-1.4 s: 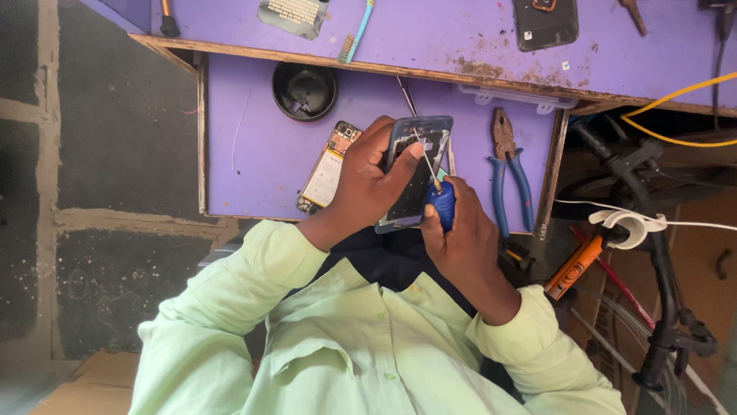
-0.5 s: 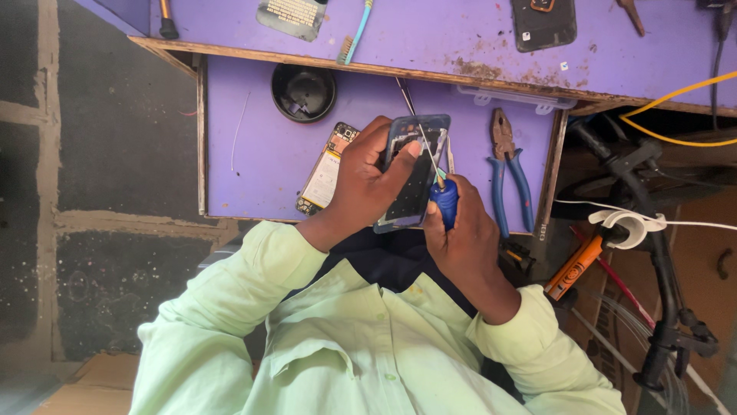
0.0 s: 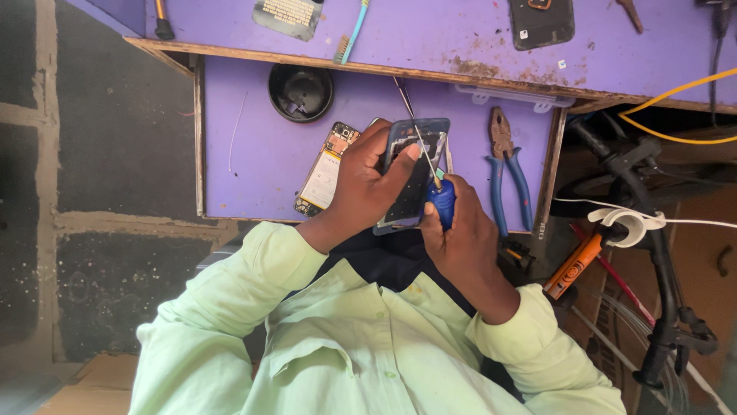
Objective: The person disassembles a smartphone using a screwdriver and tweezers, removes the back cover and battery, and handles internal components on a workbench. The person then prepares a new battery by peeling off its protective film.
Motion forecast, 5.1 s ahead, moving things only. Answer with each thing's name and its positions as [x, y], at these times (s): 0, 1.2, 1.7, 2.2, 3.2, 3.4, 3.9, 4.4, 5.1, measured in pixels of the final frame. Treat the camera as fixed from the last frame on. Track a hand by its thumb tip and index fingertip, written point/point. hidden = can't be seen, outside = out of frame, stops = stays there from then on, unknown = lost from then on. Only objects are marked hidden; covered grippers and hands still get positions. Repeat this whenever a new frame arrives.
blue electric screwdriver tool: [441, 199] [446, 198] [440, 201] [439, 201] [442, 199] [445, 196] [449, 195] [457, 194] [463, 195]
right hand: [428, 205]/[448, 175] [432, 203]/[451, 173] [425, 205]/[448, 175] [423, 206]/[447, 176] [427, 205]/[446, 174] [431, 203]/[451, 172] [430, 201]/[452, 173] [443, 199]/[458, 173] [446, 199]/[464, 170]

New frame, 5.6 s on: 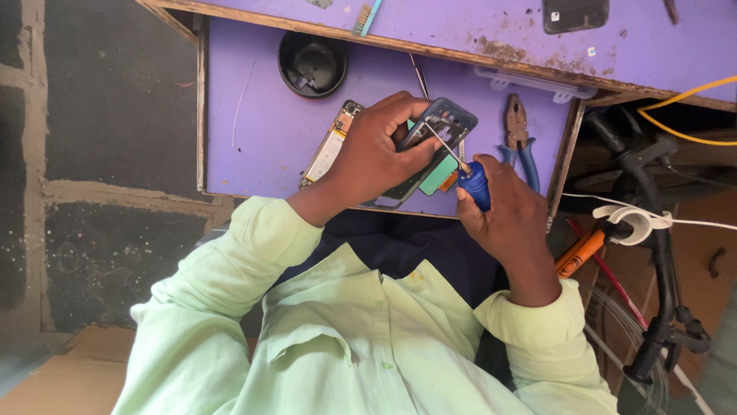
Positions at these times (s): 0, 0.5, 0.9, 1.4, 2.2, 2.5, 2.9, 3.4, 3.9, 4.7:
blue phone back frame: [419, 156] [424, 153] [428, 142] [428, 153] [441, 150] [447, 147] [434, 137] [432, 138] [399, 99] [402, 103]
blue electric screwdriver tool: [474, 183] [482, 179] [502, 170] [505, 176] [510, 183] [512, 183] [506, 190] [499, 192] [486, 187] [484, 189]
left hand: [437, 145]/[443, 119] [437, 147]/[441, 116] [437, 151]/[445, 121] [438, 139]/[441, 122] [423, 114]/[434, 115] [419, 117]/[427, 114] [402, 94]/[416, 99] [400, 96]/[415, 101] [353, 84]/[363, 85] [368, 87]/[369, 88]
right hand: [457, 185]/[477, 159] [464, 181]/[487, 154] [486, 170]/[508, 144] [483, 178]/[510, 153] [492, 187]/[516, 157] [494, 188]/[517, 158] [484, 198]/[511, 165] [478, 196]/[504, 163] [468, 189]/[488, 161] [467, 192]/[486, 164]

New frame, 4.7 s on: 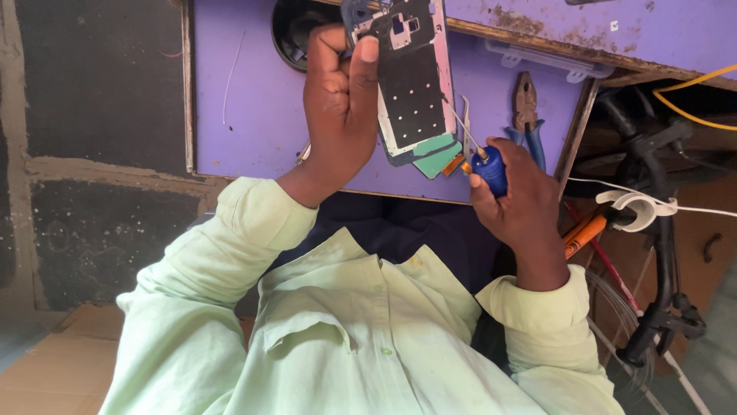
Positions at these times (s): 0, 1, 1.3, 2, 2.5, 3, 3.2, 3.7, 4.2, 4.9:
blue phone back frame: [407, 73] [410, 78] [412, 79] [422, 91] [404, 85] [405, 90] [404, 88] [402, 87] [398, 78] [394, 80]
blue electric screwdriver tool: [489, 168] [492, 165] [490, 168] [494, 162] [484, 168] [483, 167] [482, 167] [480, 169] [467, 185] [475, 177]
left hand: [369, 52]/[370, 54] [378, 54]/[378, 54] [381, 57]/[378, 51] [396, 63]/[398, 56] [399, 37]/[409, 34] [400, 44]/[411, 40] [402, 43]/[414, 39] [398, 39]/[409, 38] [382, 24]/[396, 31] [376, 18]/[386, 37]
right hand: [472, 172]/[492, 142] [474, 165]/[497, 137] [473, 172]/[494, 141] [476, 164]/[498, 134] [464, 175]/[484, 144] [464, 172]/[483, 141] [463, 173]/[482, 143] [463, 175]/[479, 146] [452, 195]/[459, 159] [459, 185]/[470, 152]

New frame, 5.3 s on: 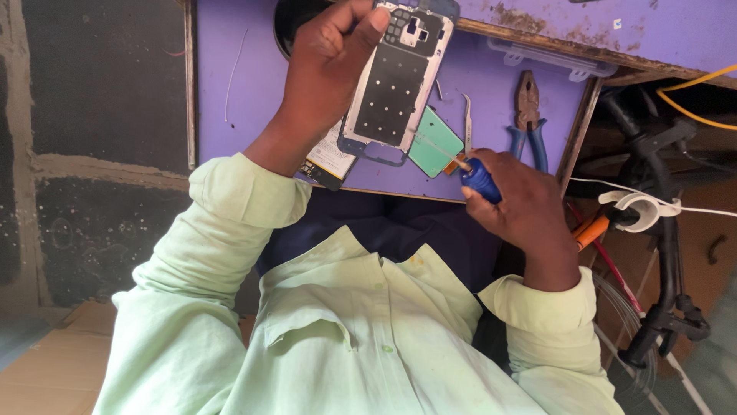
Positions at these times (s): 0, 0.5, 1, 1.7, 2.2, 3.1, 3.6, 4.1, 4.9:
blue phone back frame: [398, 78] [407, 79] [435, 36] [454, 40] [447, 29] [457, 34] [455, 138] [470, 129] [470, 129]
blue electric screwdriver tool: [480, 179] [488, 174] [472, 173] [481, 169] [482, 168] [525, 157] [532, 162] [488, 168] [486, 160]
left hand: [382, 16]/[392, 35] [389, 23]/[396, 33] [410, 46]/[388, 20] [416, 80]/[421, 50] [406, 68]/[419, 44] [406, 66]/[404, 43] [442, 111]/[435, 94] [453, 97]/[463, 61] [429, 87]/[430, 72]
right hand: [464, 189]/[474, 155] [467, 181]/[484, 149] [456, 177]/[473, 148] [464, 172]/[485, 143] [465, 171]/[491, 140] [511, 159]/[533, 132] [523, 162]/[534, 131] [469, 172]/[490, 137] [466, 171]/[485, 131]

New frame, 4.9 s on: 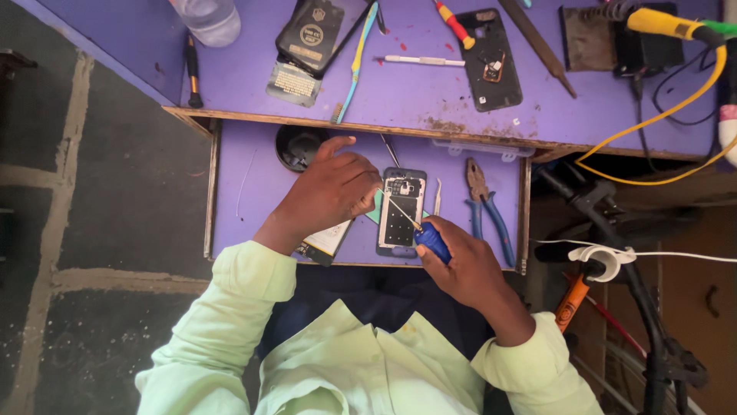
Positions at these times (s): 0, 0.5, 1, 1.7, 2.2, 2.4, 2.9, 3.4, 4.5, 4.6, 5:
blue electric screwdriver tool: [432, 241] [434, 243] [430, 244] [427, 241] [434, 239] [440, 236] [423, 243] [388, 215] stops
left hand: [378, 194]/[376, 185] [353, 171]/[351, 167] [376, 199]/[377, 191] [359, 188]/[367, 169] [354, 171]/[337, 170] [342, 149]/[325, 152] [389, 200]/[393, 198] [389, 195]/[390, 176] stops
right hand: [418, 250]/[427, 220] [421, 250]/[430, 218] [418, 251]/[426, 224] [415, 248]/[422, 218] [423, 246]/[430, 220] [427, 244]/[431, 216] [423, 246]/[417, 204] [379, 225]/[394, 173] [383, 242]/[396, 176] stops

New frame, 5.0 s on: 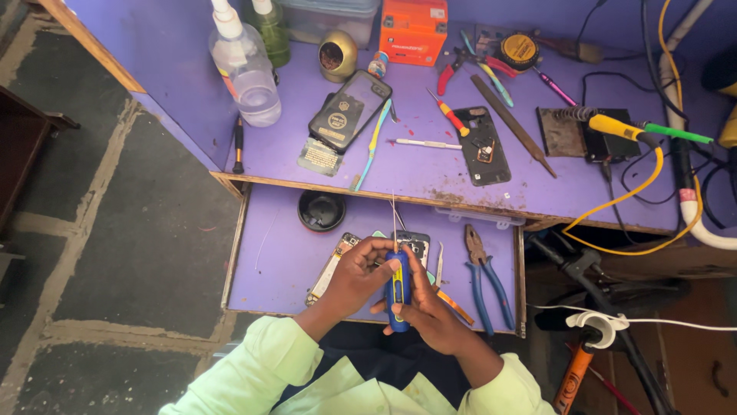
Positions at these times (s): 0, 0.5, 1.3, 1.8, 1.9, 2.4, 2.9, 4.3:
blue phone back frame: [412, 257] [412, 257] [412, 257] [412, 257] [412, 257] [412, 257] [412, 257] [403, 275]
blue electric screwdriver tool: [398, 287] [398, 287] [401, 287] [416, 275] [422, 272] [418, 272] [397, 264] [288, 175]
opened smartphone with exposed battery: [332, 270] [332, 270] [332, 270] [332, 270] [332, 270] [332, 270] [332, 270] [356, 273]
left hand: [395, 265]/[398, 250] [396, 266]/[399, 251] [399, 268]/[401, 251] [406, 273]/[408, 236] [405, 271]/[410, 236] [413, 289]/[410, 237] [408, 286]/[390, 242] [353, 304]/[325, 264]
right hand: [394, 306]/[405, 247] [395, 308]/[406, 248] [398, 307]/[408, 249] [411, 294]/[427, 237] [416, 292]/[434, 235] [430, 290]/[429, 236] [418, 324]/[418, 244] [376, 324]/[412, 260]

